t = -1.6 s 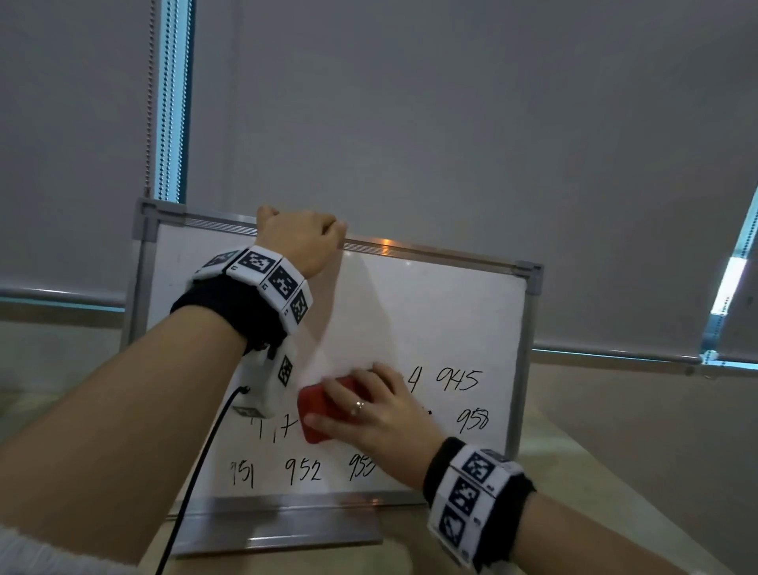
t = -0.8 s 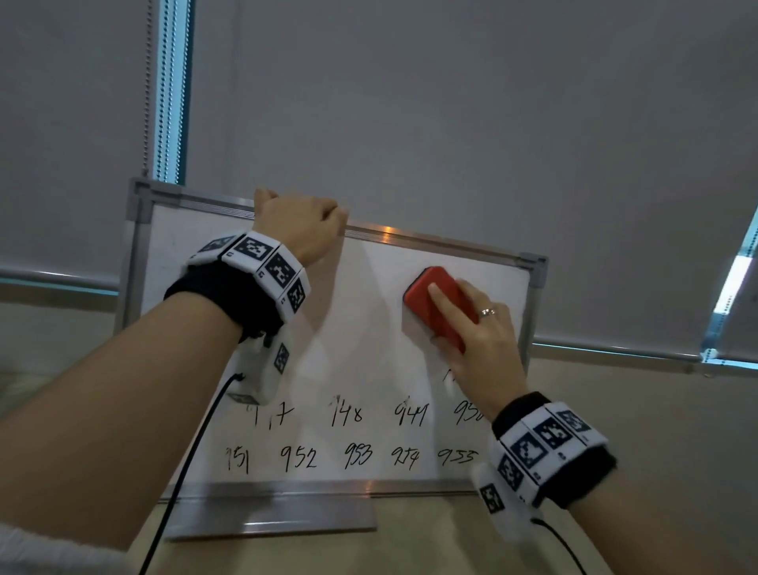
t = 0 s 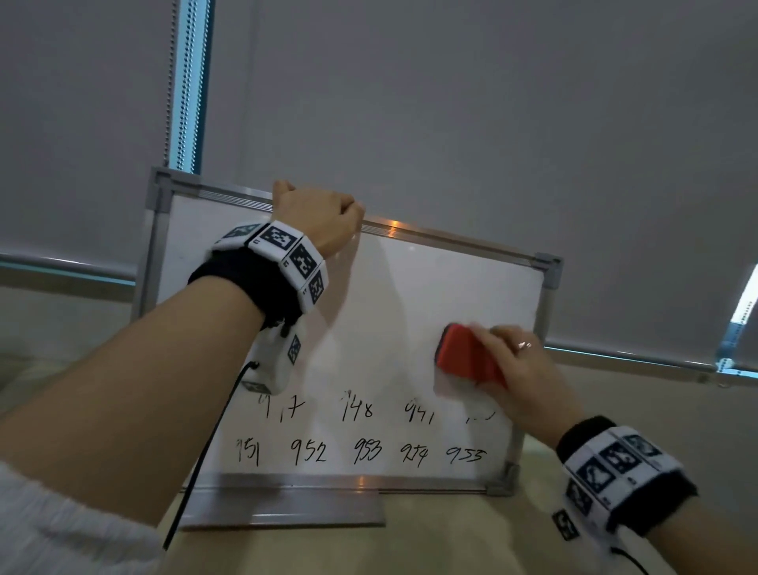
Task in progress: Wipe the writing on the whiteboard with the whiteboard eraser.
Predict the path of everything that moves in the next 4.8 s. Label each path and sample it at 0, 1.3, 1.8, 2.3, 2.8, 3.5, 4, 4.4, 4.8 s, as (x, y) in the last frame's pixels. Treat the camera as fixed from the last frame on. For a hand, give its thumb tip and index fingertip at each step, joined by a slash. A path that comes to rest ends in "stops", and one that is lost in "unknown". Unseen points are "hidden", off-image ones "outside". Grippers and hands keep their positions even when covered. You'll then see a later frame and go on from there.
red whiteboard eraser: (471, 357) (366, 387) (382, 396) (317, 357) (300, 369) (290, 392) (301, 382) (288, 429) (274, 405)
small metal-framed whiteboard: (340, 349) (345, 348) (343, 347) (348, 345) (349, 345) (351, 346) (351, 350) (361, 339) (358, 338)
right hand: (482, 394)/(471, 325) (375, 408)/(375, 349) (402, 414)/(383, 360) (329, 377)/(329, 321) (303, 387)/(298, 327) (311, 402)/(284, 351) (320, 398)/(294, 348) (316, 452)/(272, 419) (297, 429)/(258, 395)

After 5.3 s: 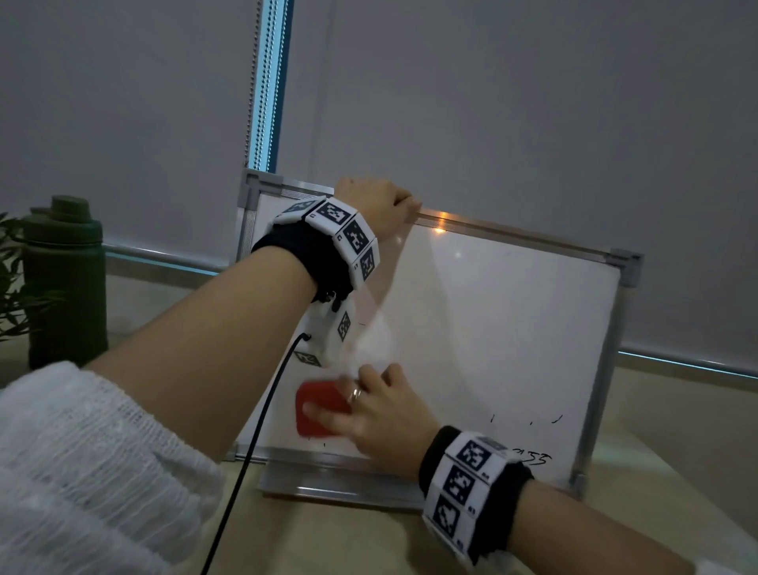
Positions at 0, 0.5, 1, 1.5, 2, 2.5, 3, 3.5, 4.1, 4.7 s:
red whiteboard eraser: (329, 408) (307, 432) (391, 379) (429, 342) (459, 341) (469, 365) (437, 401) (488, 362) (497, 421) (490, 412)
right hand: (350, 430)/(313, 405) (326, 468)/(291, 444) (412, 415)/(373, 368) (449, 382)/(413, 328) (472, 380)/(444, 324) (488, 393)/(448, 358) (465, 412)/(419, 400) (506, 378)/(470, 356) (505, 431)/(479, 433) (504, 433)/(478, 444)

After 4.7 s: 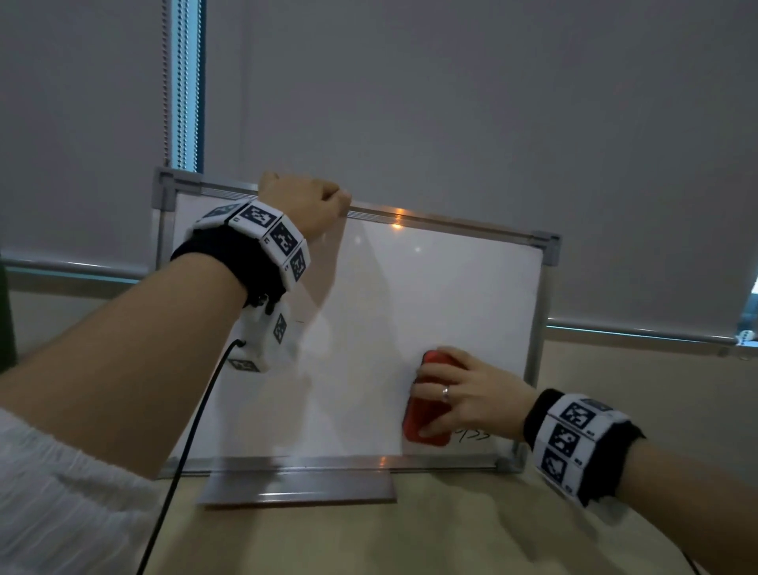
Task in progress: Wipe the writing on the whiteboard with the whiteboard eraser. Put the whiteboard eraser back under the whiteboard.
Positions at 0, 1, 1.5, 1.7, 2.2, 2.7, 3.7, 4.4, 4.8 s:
red whiteboard eraser: (434, 397) (480, 406) (478, 408) (504, 356) (513, 356) (509, 302) (408, 504) (315, 484) (320, 486)
small metal-framed whiteboard: (351, 332) (350, 326) (345, 327) (345, 328) (345, 330) (342, 329) (351, 335) (368, 337) (370, 337)
right hand: (448, 416)/(424, 429) (504, 428)/(473, 435) (497, 425)/(471, 438) (528, 377)/(493, 387) (524, 365)/(500, 382) (522, 300)/(491, 309) (423, 512)/(387, 465) (331, 495)/(297, 452) (450, 337)/(454, 313)

